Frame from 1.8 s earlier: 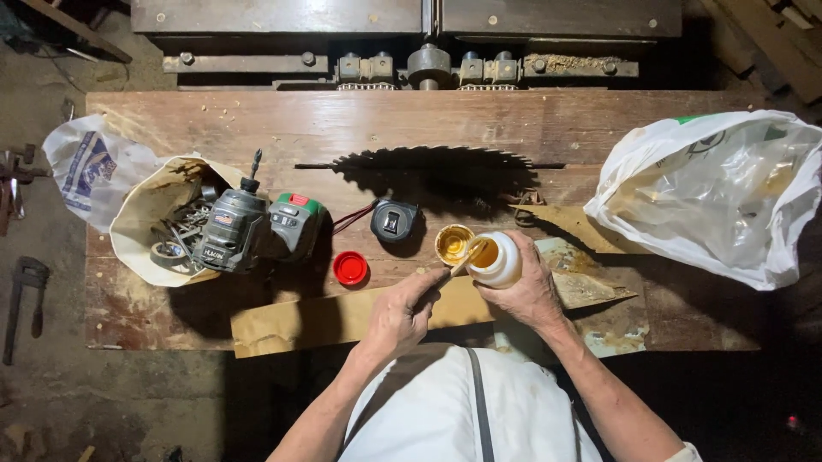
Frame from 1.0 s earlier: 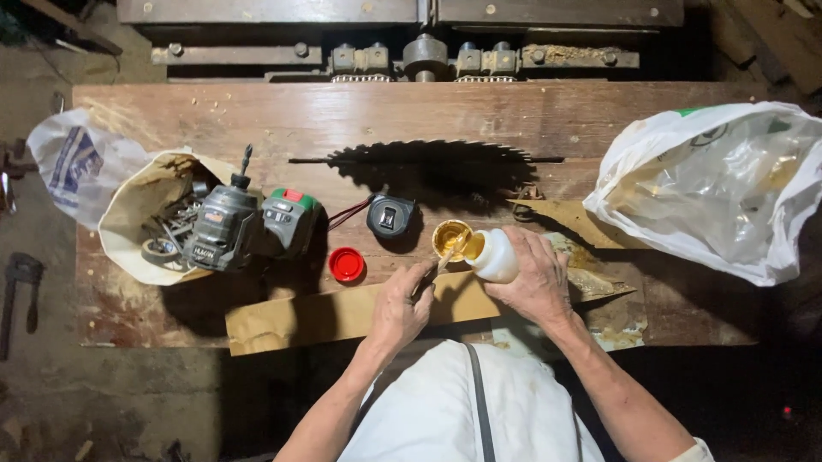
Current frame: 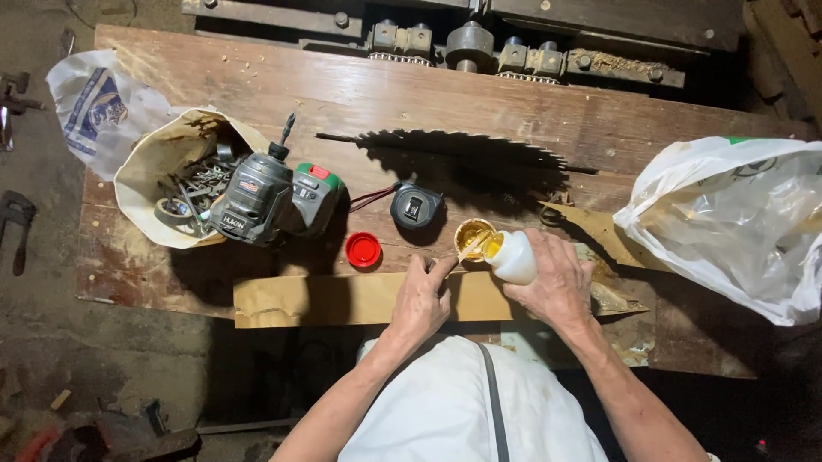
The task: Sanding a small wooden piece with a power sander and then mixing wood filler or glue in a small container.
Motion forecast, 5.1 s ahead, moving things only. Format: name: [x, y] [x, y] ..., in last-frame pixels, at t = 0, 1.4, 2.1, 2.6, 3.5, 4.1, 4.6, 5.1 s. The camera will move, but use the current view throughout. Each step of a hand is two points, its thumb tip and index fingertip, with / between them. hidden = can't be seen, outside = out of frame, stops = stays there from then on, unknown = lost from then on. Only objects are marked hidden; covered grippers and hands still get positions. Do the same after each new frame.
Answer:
left hand: [441, 287]/[456, 263] [445, 286]/[459, 262] [448, 285]/[458, 262] [450, 288]/[457, 264] [453, 289]/[454, 267] [458, 282]/[462, 258] [458, 287]/[463, 262] [453, 276]/[477, 269]

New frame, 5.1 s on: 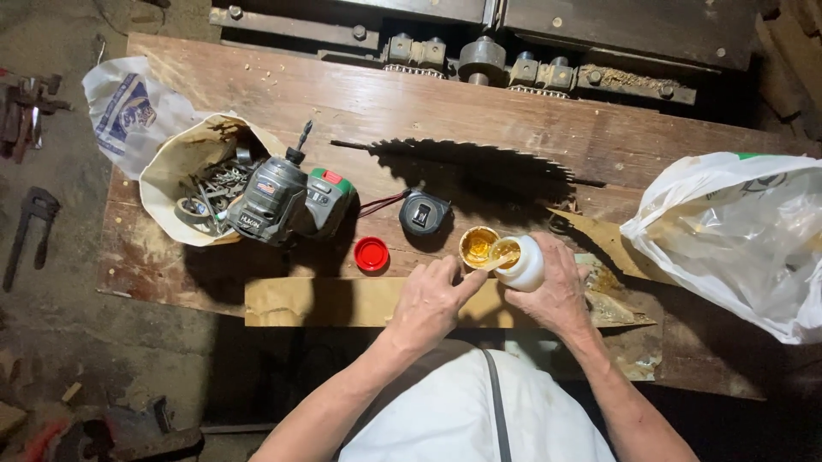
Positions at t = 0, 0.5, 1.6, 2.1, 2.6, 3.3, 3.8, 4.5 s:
wooden stirring stick: [482, 269] [477, 266] [459, 269] [475, 277] [474, 264] [467, 262] [469, 266] [479, 270]
left hand: [458, 282]/[481, 275] [445, 287]/[469, 274] [447, 288]/[456, 270] [469, 289]/[476, 268] [466, 281]/[471, 259] [436, 271]/[457, 267] [447, 275]/[464, 268] [446, 286]/[469, 274]

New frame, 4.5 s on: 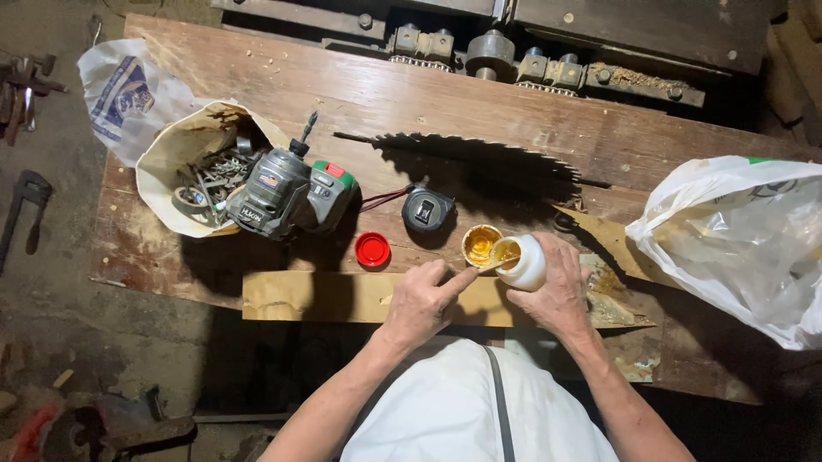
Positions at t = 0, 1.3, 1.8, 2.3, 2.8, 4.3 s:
white plastic glue bottle: [519, 262] [513, 267] [507, 267] [520, 258] [536, 256] [541, 249]
wooden stirring stick: [483, 269] [468, 270] [478, 268] [468, 264] stops
left hand: [449, 284]/[474, 274] [458, 294]/[465, 270] [472, 291]/[477, 266] [464, 287]/[469, 266] [454, 289]/[460, 268] [443, 284]/[453, 269]
right hand: [513, 292]/[534, 235] [505, 289]/[533, 243] [504, 282]/[524, 243] [509, 287]/[539, 233] [522, 295]/[545, 230] [523, 275]/[564, 225]

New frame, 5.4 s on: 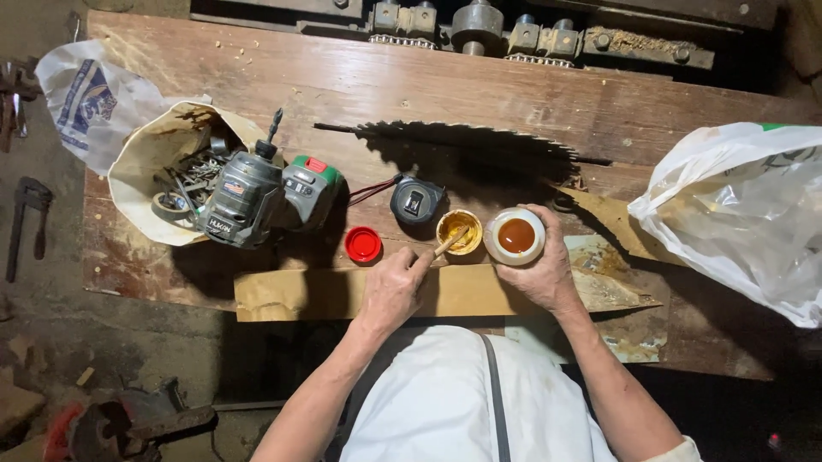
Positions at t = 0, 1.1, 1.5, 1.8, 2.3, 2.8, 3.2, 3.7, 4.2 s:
wooden stirring stick: [439, 250] [435, 249] [430, 245] [430, 246] [423, 249] [405, 267] [373, 287] [367, 285] [443, 262]
small mixing cup: [459, 232] [459, 232] [459, 232] [459, 232] [448, 239] [440, 255] [441, 254] [447, 249] [433, 248]
left hand: [419, 271]/[428, 257] [409, 271]/[423, 258] [404, 268]/[419, 255] [403, 264]/[420, 252] [399, 266]/[412, 257] [379, 286]/[395, 275] [347, 310]/[362, 289] [348, 307]/[359, 294] [426, 283]/[435, 266]
right hand: [495, 265]/[530, 208] [474, 299]/[473, 276] [468, 289]/[476, 273] [461, 281]/[471, 261] [435, 266]/[452, 204] [426, 273]/[439, 225] [433, 269]/[449, 226] [431, 275]/[454, 218] [484, 296]/[483, 281]

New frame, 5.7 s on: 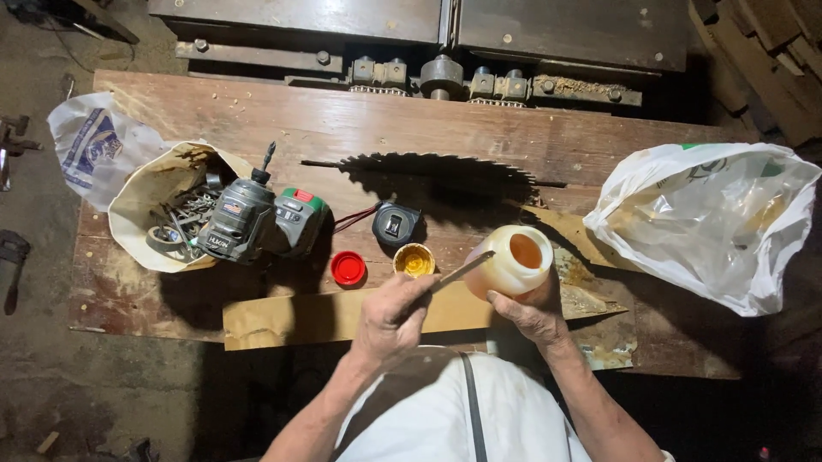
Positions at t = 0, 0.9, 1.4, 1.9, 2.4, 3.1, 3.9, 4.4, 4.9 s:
white plastic glue bottle: [511, 262] [515, 279] [516, 277] [512, 283] [513, 286] [509, 278] [514, 270] stops
wooden stirring stick: [452, 276] [444, 286] [468, 306] [450, 274] [443, 280] [430, 278] [455, 275] [463, 272] [456, 274]
left hand: [425, 298]/[437, 281] [405, 298]/[427, 291] [426, 306]/[444, 303] [419, 276]/[435, 276] [412, 281]/[430, 281] [400, 283]/[422, 282] [446, 290]/[455, 276] [450, 293]/[452, 276] [438, 291]/[445, 277]
right hand: [486, 298]/[506, 248] [495, 332]/[515, 247] [500, 335]/[503, 248] [508, 340]/[493, 253] [520, 337]/[525, 266] [497, 320]/[504, 246] [504, 315]/[517, 250] [488, 302]/[503, 242] [488, 307]/[508, 249]

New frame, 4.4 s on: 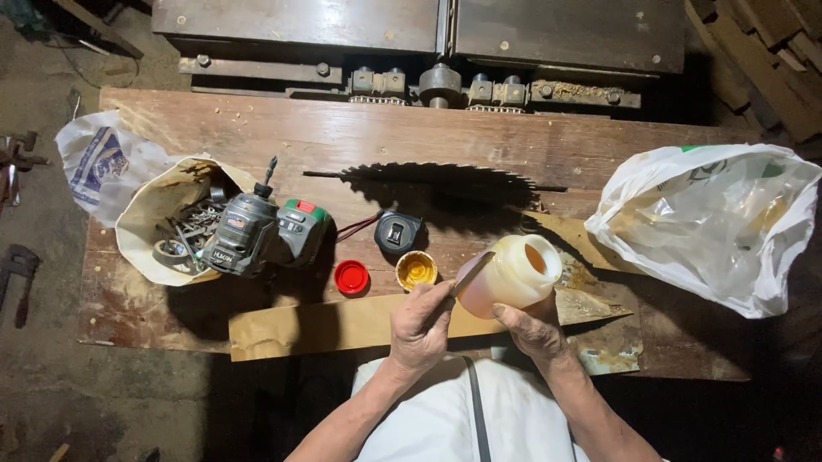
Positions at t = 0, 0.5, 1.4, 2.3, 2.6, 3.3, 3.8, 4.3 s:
white plastic glue bottle: [510, 276] [511, 275] [519, 273] [482, 256] stops
wooden stirring stick: [464, 280] [457, 282] [393, 289] [383, 323] stops
red bottle cap: [351, 277] [351, 277] [351, 277] [355, 275] [395, 264] [480, 253] [473, 251] [467, 253]
left hand: [452, 301]/[453, 284] [439, 300]/[446, 285] [369, 304]/[382, 293] [370, 290]/[345, 252] [414, 280]/[398, 248] [478, 278]/[493, 232] [479, 275]/[472, 240] [463, 276]/[463, 238]
right hand: [489, 310]/[503, 249] [490, 313]/[509, 255] [494, 299]/[531, 243] [463, 282]/[493, 231] [461, 280]/[490, 230] [470, 280]/[489, 231] [465, 277]/[488, 235] [465, 276]/[484, 233]

